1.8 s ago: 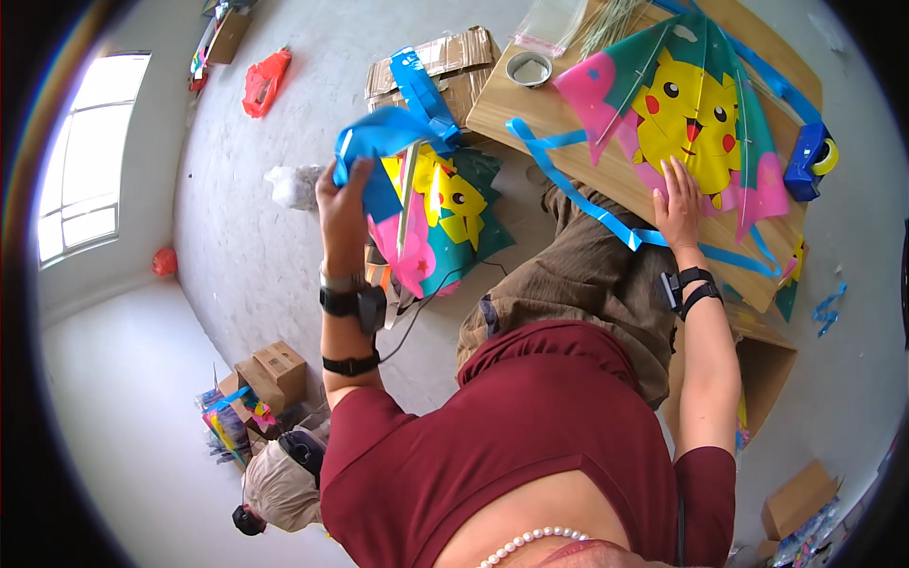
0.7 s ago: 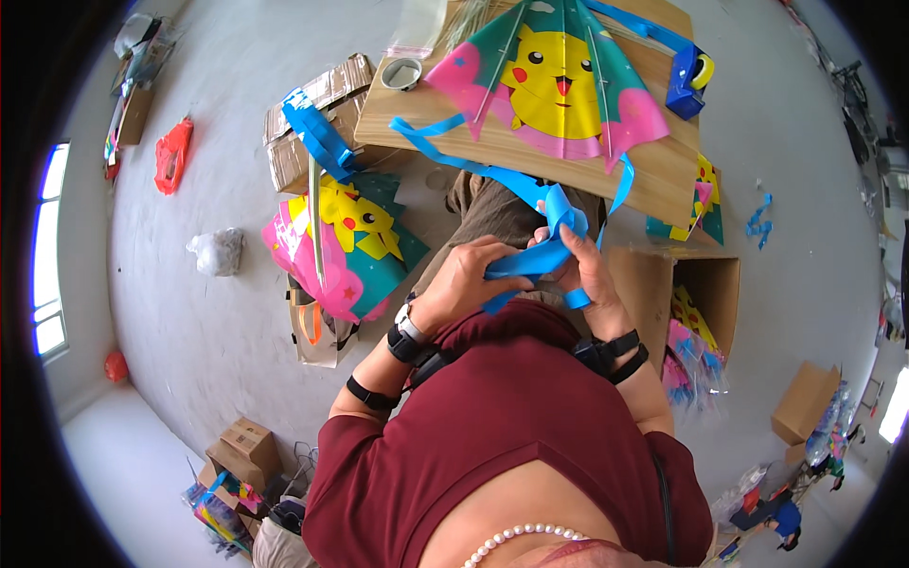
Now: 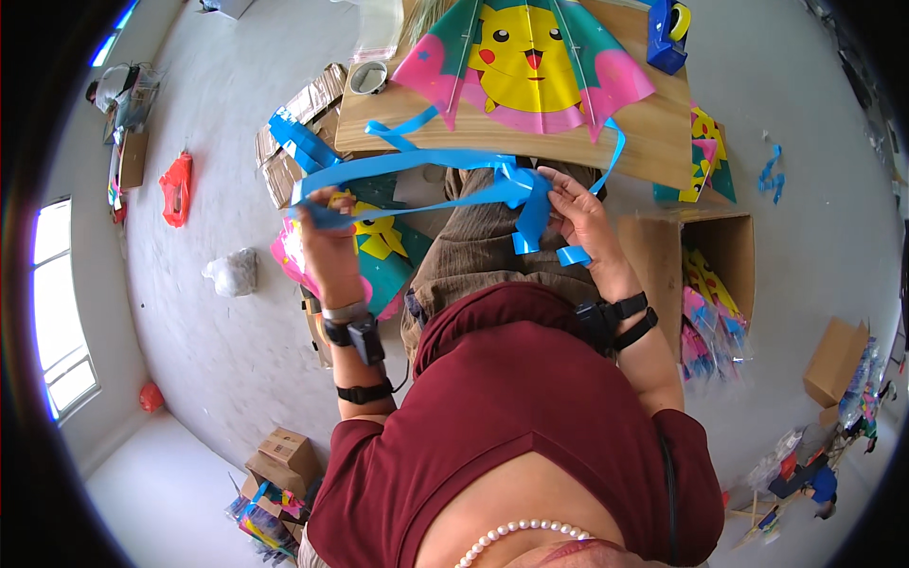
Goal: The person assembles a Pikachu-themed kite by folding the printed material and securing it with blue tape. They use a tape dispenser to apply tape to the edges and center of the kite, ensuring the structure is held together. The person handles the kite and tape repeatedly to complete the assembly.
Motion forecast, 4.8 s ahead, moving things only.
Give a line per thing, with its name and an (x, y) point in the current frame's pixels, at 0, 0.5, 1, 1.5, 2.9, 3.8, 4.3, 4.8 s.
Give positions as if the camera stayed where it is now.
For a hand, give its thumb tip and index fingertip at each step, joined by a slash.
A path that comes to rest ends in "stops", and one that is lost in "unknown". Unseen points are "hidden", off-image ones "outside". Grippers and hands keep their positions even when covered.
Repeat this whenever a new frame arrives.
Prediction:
blue plastic ribbon strips: (469, 173) (453, 226) (486, 194) (500, 195) (488, 187) (488, 187) (492, 184) (492, 171)
left hand: (298, 207)/(324, 193) (330, 221)/(350, 216) (509, 203)/(504, 211) (521, 209)/(515, 206) (488, 181)/(484, 195) (378, 81)/(376, 92) (448, 159)/(464, 180) (494, 175)/(491, 188)
right hand: (552, 190)/(540, 169) (544, 188)/(536, 155) (525, 214)/(529, 167) (524, 201)/(528, 203) (511, 170)/(505, 180) (528, 175)/(536, 188) (521, 153)/(527, 168) (517, 163)/(521, 179)

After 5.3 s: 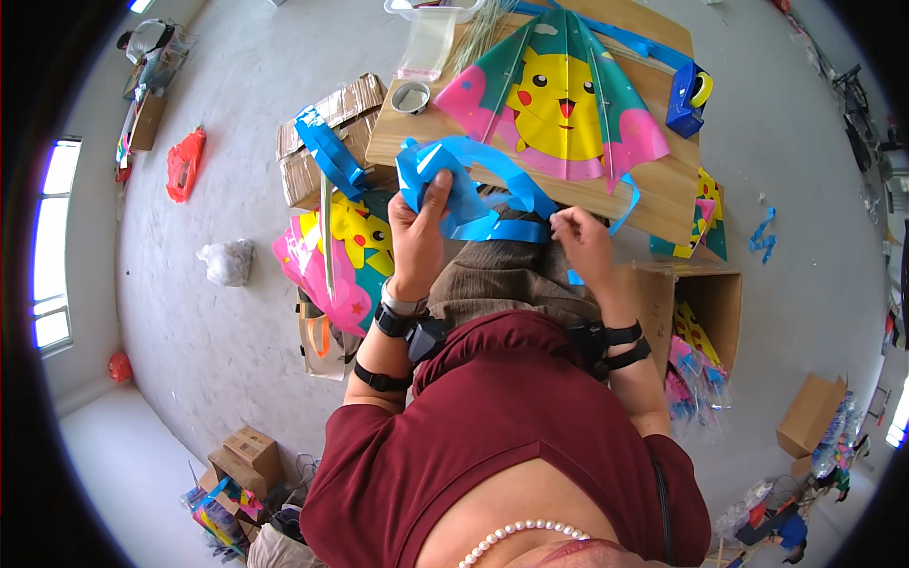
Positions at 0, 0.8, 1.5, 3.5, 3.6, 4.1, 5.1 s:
blue plastic ribbon strips: (447, 185) (448, 200) (488, 229) (505, 247) (509, 250) (561, 240) (567, 224)
left hand: (439, 181)/(447, 182) (424, 188)/(419, 170) (474, 265)/(468, 277) (492, 229)/(485, 206) (546, 226)/(545, 209) (574, 230)/(578, 237) (568, 198)/(564, 201)
right hand: (554, 219)/(557, 223) (734, 343)/(727, 336) (555, 164)/(512, 139) (521, 211)/(504, 185) (545, 206)/(537, 168) (586, 205)/(574, 202) (576, 190)/(567, 194)

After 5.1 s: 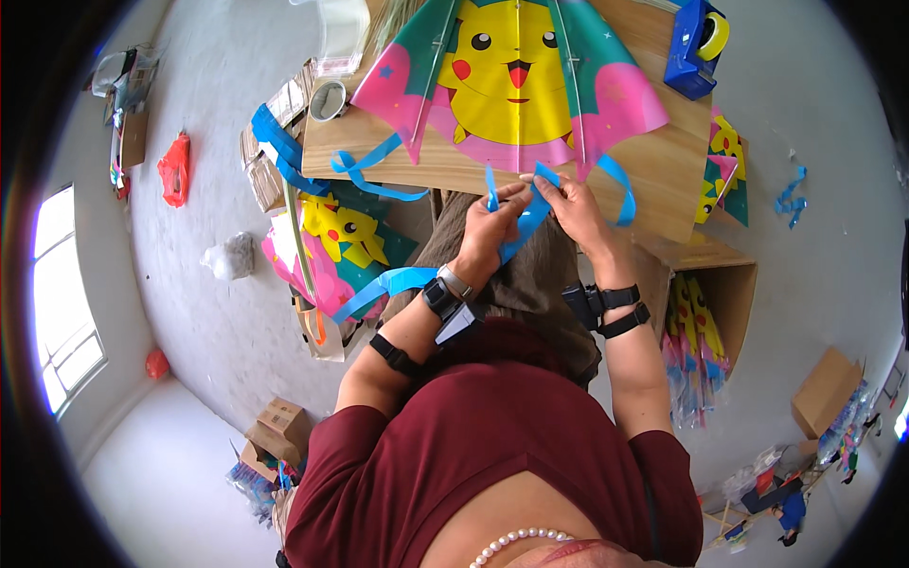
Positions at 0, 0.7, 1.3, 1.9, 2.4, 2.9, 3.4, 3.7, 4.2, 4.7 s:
blue plastic ribbon strips: (525, 224) (493, 193) (470, 198) (462, 195) (487, 199) (489, 199) (487, 200) (495, 205) (477, 189) (477, 189)
Pikachu kite with blue tails: (513, 72) (513, 75) (512, 73) (497, 84) stops
left hand: (524, 193)/(522, 195) (501, 202)/(494, 211) (482, 200)/(475, 212) (474, 200)/(472, 205) (497, 206)/(492, 213) (497, 210)/(493, 214) (497, 210)/(492, 214) (469, 202)/(479, 208) (491, 183)/(483, 197) (494, 186)/(483, 195)
right hand: (535, 181)/(528, 183) (540, 159)/(565, 121) (508, 183)/(519, 143) (517, 175)/(519, 147) (526, 188)/(513, 166) (524, 192)/(504, 173) stops

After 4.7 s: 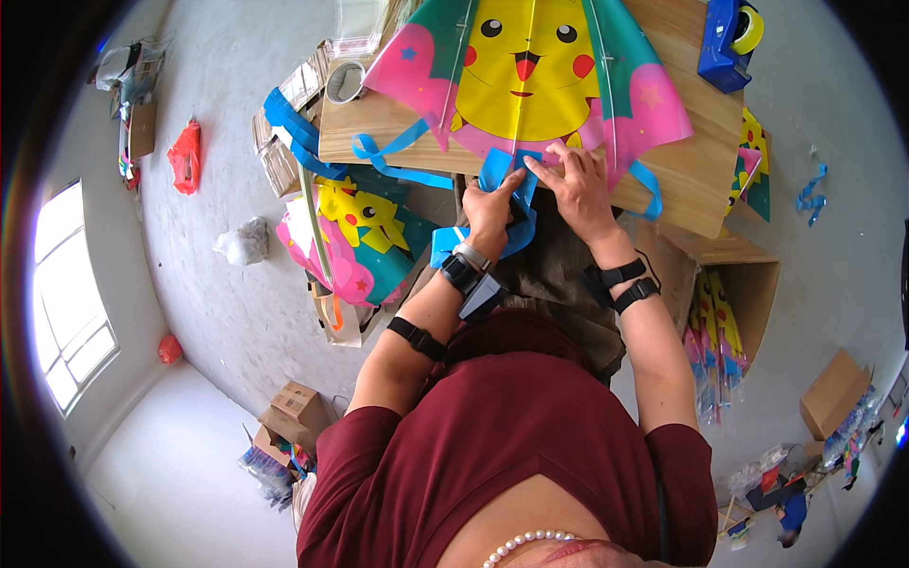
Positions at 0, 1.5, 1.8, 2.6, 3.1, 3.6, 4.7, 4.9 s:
right hand: (557, 178)/(531, 160) (558, 179)/(536, 155) (559, 172)/(545, 148) (741, 65)/(736, 68) (739, 63)/(740, 69) (742, 73)/(742, 77) (723, 90)/(717, 92) (629, 113)/(606, 117)

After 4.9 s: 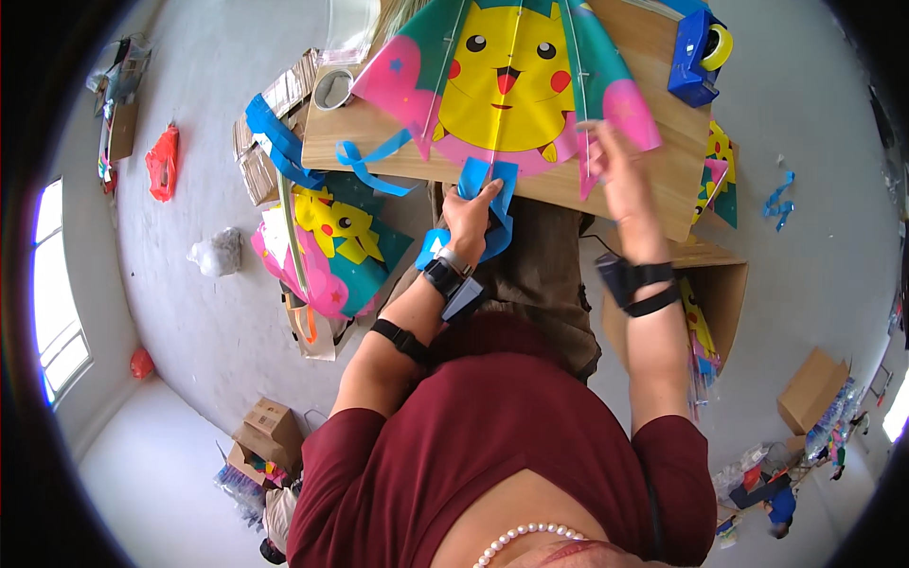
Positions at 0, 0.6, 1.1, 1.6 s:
right hand: (603, 124)/(581, 129) (527, 158)/(511, 164) (526, 160)/(510, 165) (512, 168)/(512, 166)

